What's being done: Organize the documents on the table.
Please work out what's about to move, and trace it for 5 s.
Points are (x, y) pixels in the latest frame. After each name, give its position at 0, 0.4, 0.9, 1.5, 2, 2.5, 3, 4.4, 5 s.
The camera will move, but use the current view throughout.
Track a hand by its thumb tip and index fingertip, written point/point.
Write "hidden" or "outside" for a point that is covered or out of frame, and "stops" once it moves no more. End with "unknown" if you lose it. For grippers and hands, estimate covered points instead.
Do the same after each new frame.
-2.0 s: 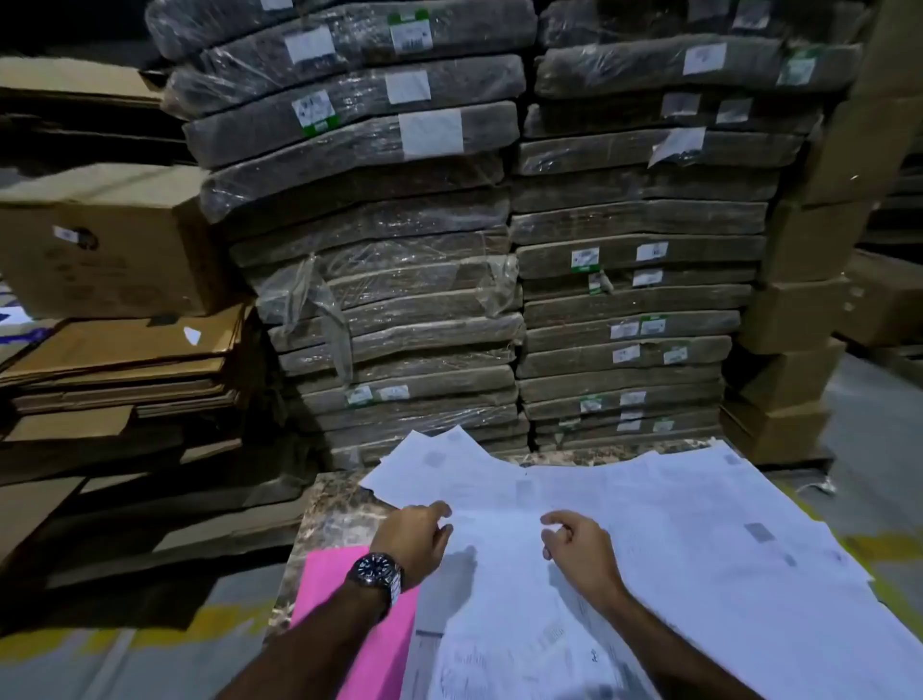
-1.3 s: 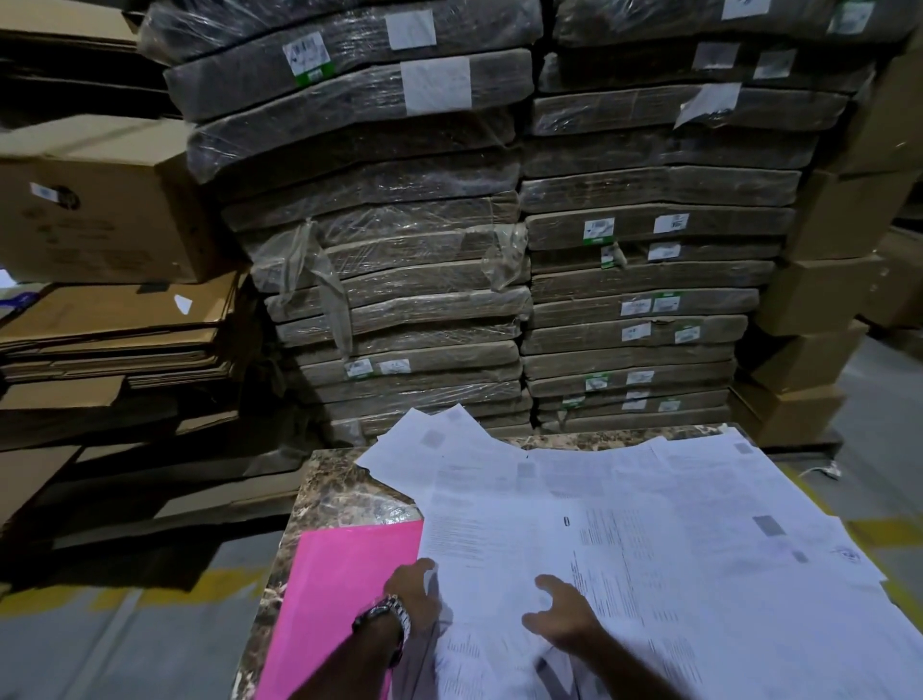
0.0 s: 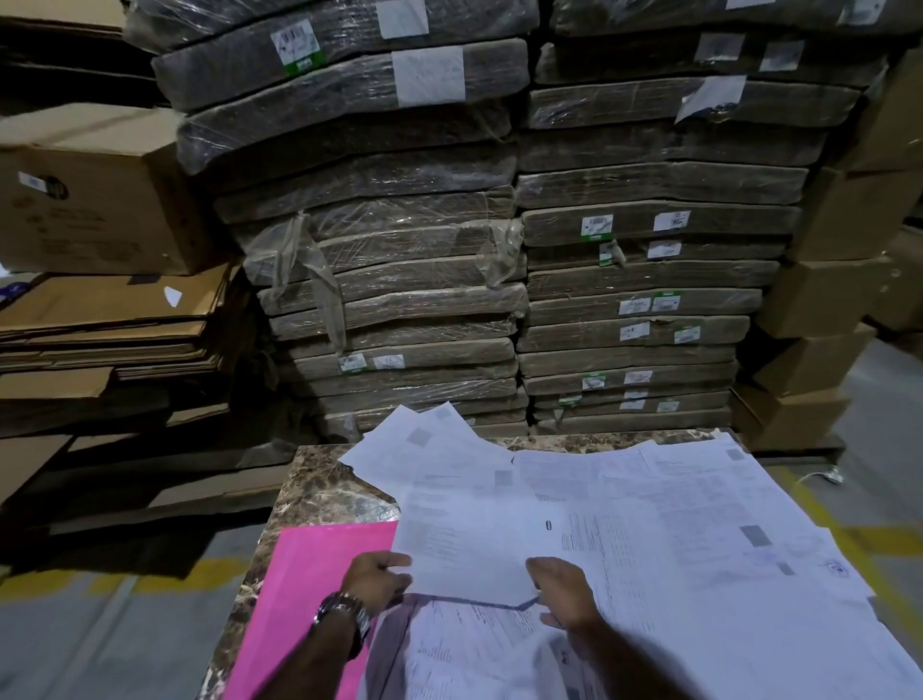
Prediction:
white printed text sheet: (469, 537) (478, 553) (469, 565) (483, 587) (506, 615) outside outside outside outside
left hand: (405, 583)/(409, 565) (404, 622)/(408, 600) (413, 596)/(409, 583) (426, 599)/(424, 591) (434, 615)/(435, 596) (439, 611)/(437, 596) (440, 619)/(436, 609) (413, 662)/(407, 612) (416, 663)/(393, 599)
right hand: (530, 569)/(527, 574) (522, 597)/(515, 580) (524, 617)/(516, 590) (529, 594)/(526, 577) (530, 597)/(527, 585) (531, 602)/(529, 600) (530, 608)/(529, 608) (519, 686)/(513, 648) (516, 681)/(511, 642)

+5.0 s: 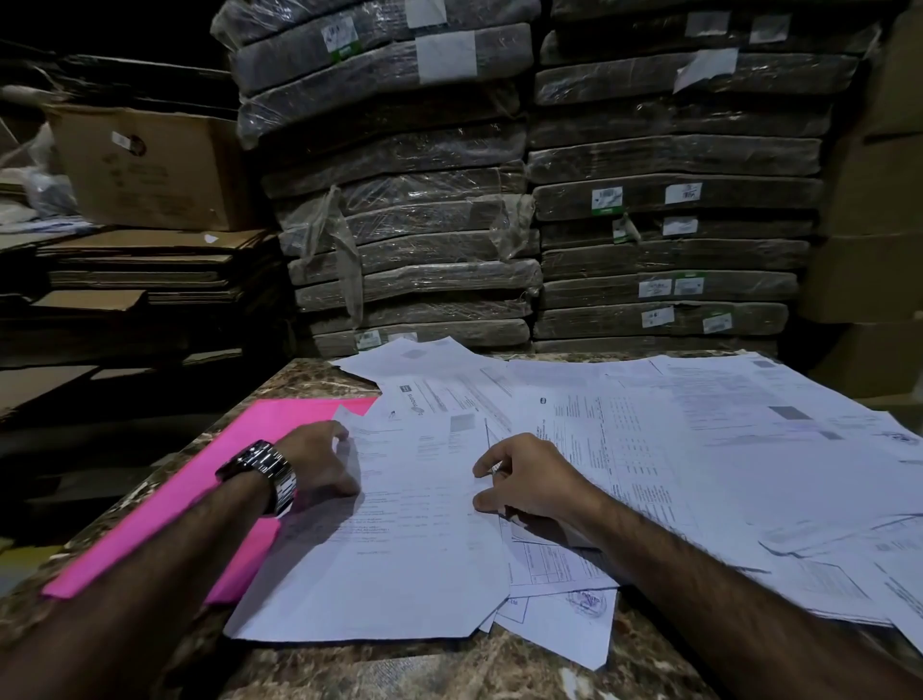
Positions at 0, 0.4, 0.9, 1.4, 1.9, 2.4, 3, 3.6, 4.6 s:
white printed text sheet: (401, 517) (403, 493) (403, 493) (403, 493) (403, 493) (403, 493) (403, 493) (403, 493) hidden
white document with table and oval logo: (606, 462) (606, 462) (609, 471) (610, 468) (612, 430) (602, 445) (538, 399) (481, 361) (367, 519)
left hand: (362, 487)/(349, 433) (475, 454)/(468, 420) (570, 486)/(540, 443) (570, 489)/(540, 441) (558, 438)/(536, 406) (550, 451)/(553, 433) (511, 388)/(516, 365) (453, 354)/(463, 333) (336, 528)/(325, 472)
right hand: (474, 502)/(474, 472) (569, 443)/(589, 439) (653, 430)/(678, 436) (667, 448)/(658, 436) (676, 434)/(666, 419) (652, 439)/(647, 426) (625, 402)/(613, 418) (548, 411)/(538, 394) (444, 509)/(457, 480)

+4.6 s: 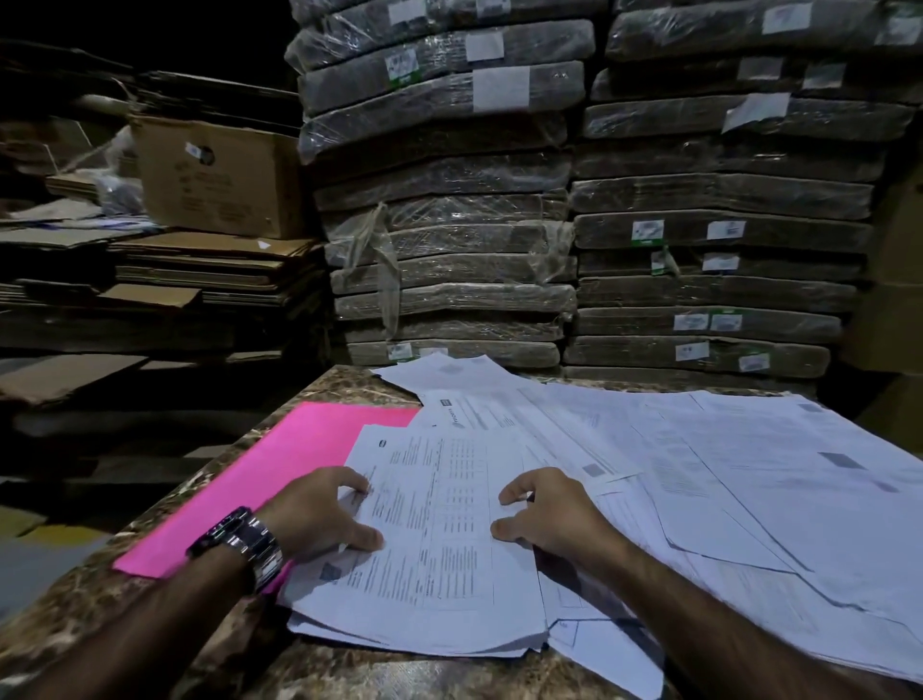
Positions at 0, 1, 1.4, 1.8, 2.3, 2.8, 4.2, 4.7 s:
white document with table and oval logo: (430, 527) (438, 538) (464, 500) stops
white form with square logo: (512, 426) (512, 426) (512, 426) (512, 426) (533, 418) (535, 420) (643, 410) (661, 437)
left hand: (387, 533)/(376, 477) (379, 543)/(348, 503) (403, 509)/(365, 464) (534, 474)/(516, 431) (568, 500)/(526, 466) (576, 483)/(553, 480) (561, 435)/(542, 431) (584, 453)/(569, 463)
right hand: (491, 525)/(502, 498) (501, 538)/(520, 497) (522, 492)/(552, 476) (580, 448)/(613, 452) (580, 432)/(606, 448) (587, 426)/(596, 433) (698, 409)/(679, 393) (729, 442)/(709, 428)

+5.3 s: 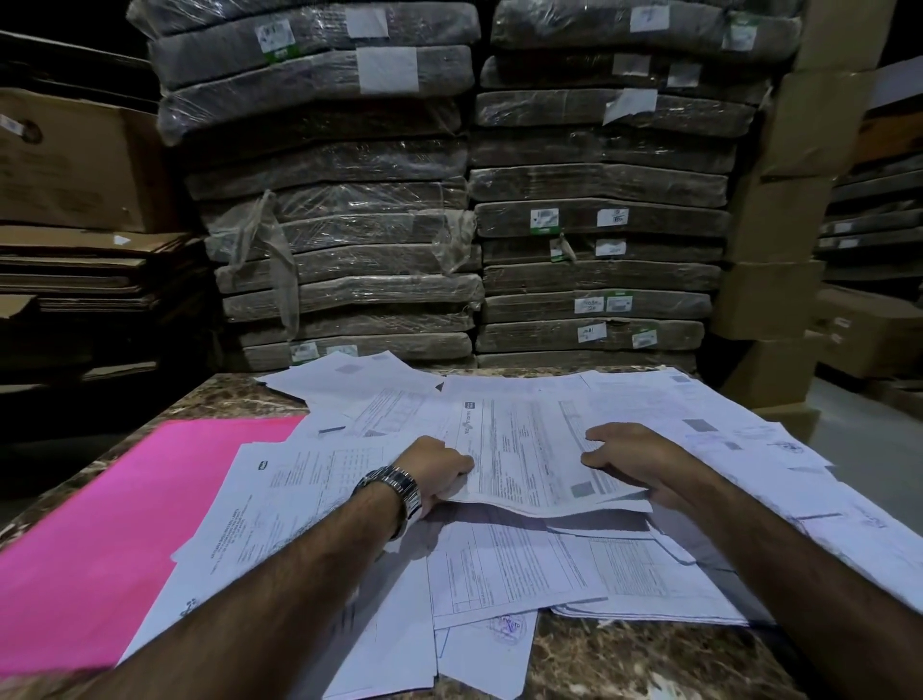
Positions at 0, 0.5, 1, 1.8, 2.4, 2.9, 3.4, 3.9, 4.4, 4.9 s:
white form with square logo: (526, 455) (502, 435) (329, 510) (269, 571) (283, 541) stops
white invoice with QR code and table: hidden hidden hidden (404, 433) (404, 433) (426, 431) (420, 429) (475, 413) (524, 407) (420, 460)
left hand: (467, 463)/(460, 461) (445, 454)/(447, 442) (279, 531)/(290, 483) (235, 560)/(216, 513) (356, 479)/(342, 446) (448, 489)/(417, 488) (443, 474)/(419, 478) (431, 461)/(416, 460) (474, 429)/(465, 423) (358, 471)/(362, 442)
right hand: (583, 457)/(586, 437) (563, 450)/(557, 415) (423, 496)/(418, 474) (372, 543)/(404, 499) (466, 448)/(479, 465) (470, 431)/(478, 449) (447, 461)/(442, 457) (541, 424)/(526, 404) (592, 416)/(574, 395) (492, 461)/(484, 435)

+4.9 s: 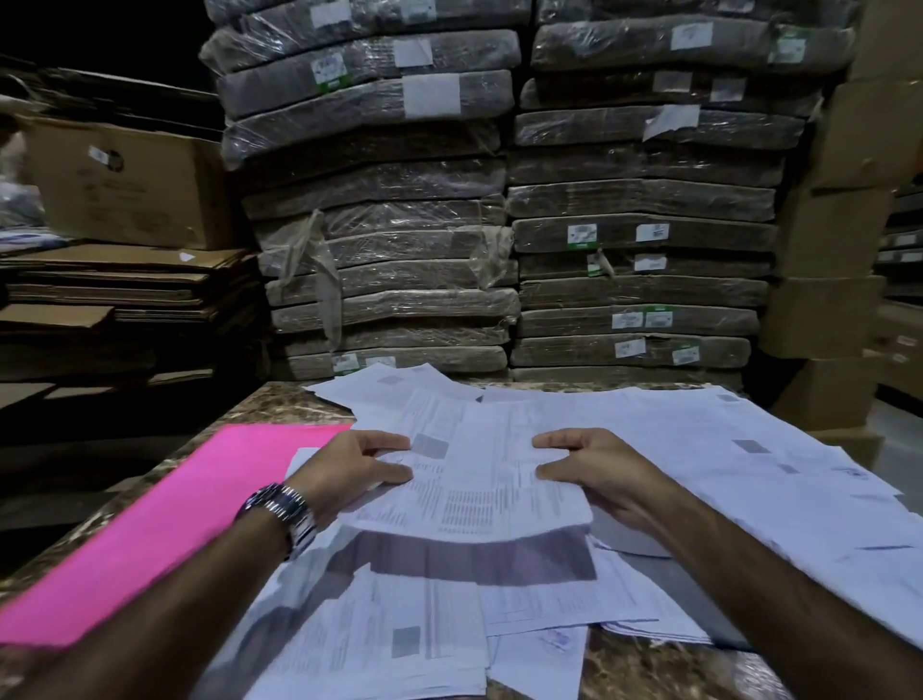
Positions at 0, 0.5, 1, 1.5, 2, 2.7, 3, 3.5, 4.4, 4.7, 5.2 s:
white invoice with QR code and table: (473, 469) (333, 568) (334, 569) (325, 567) (328, 556) stops
white fine-print sheet with QR code: (551, 577) (551, 577) (551, 577) (551, 577) (551, 577) (551, 577) (522, 526) (514, 516) (523, 507) (561, 483) (528, 474)
left hand: (408, 478)/(411, 450) (283, 581)/(278, 514) (308, 561)/(287, 524) (280, 552)/(278, 520) (441, 530)/(438, 490) (552, 638)/(516, 558) (548, 588)/(531, 576) (506, 569)/(480, 596) (537, 572)/(491, 588) (512, 499)/(496, 521) (460, 459)/(456, 436)
right hand: (538, 474)/(529, 447) (423, 560)/(434, 513) (425, 522)/(453, 512) (439, 523)/(457, 521) (543, 484)/(561, 477) (562, 482)/(568, 493) (578, 489)/(579, 505) (581, 459)/(588, 492) (577, 496)/(556, 475) (633, 448)/(610, 424) (588, 458)/(577, 434)

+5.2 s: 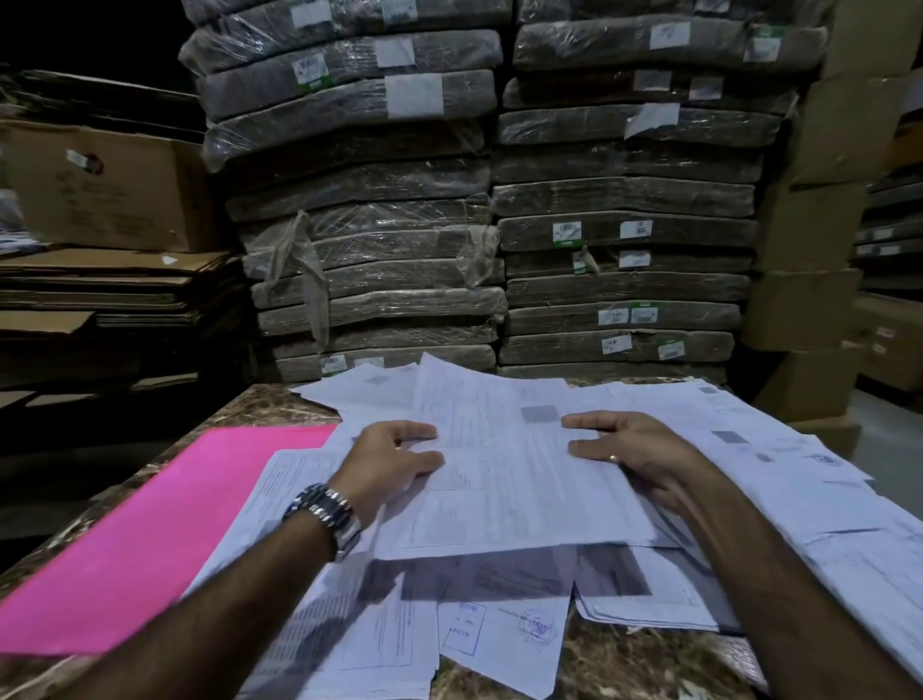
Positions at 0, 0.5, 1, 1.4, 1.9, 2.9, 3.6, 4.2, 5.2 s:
white fine-print sheet with QR code: (498, 465) (287, 559) (289, 566) (293, 565) (294, 572) (345, 537) (371, 526) (372, 529) (405, 502)
left hand: (441, 455)/(438, 433) (251, 551)/(251, 500) (265, 544)/(239, 503) (277, 550)/(247, 504) (280, 555)/(265, 511) (328, 487)/(321, 462) (359, 493)/(343, 474) (357, 496)/(342, 459) (342, 497)/(345, 494)
right hand: (567, 451)/(557, 428) (386, 538)/(395, 501) (401, 522)/(424, 496) (404, 523)/(424, 515) (400, 513)/(411, 512) (435, 513)/(450, 506) (447, 510)/(462, 492) (446, 482)/(491, 436) (502, 490)/(491, 464)

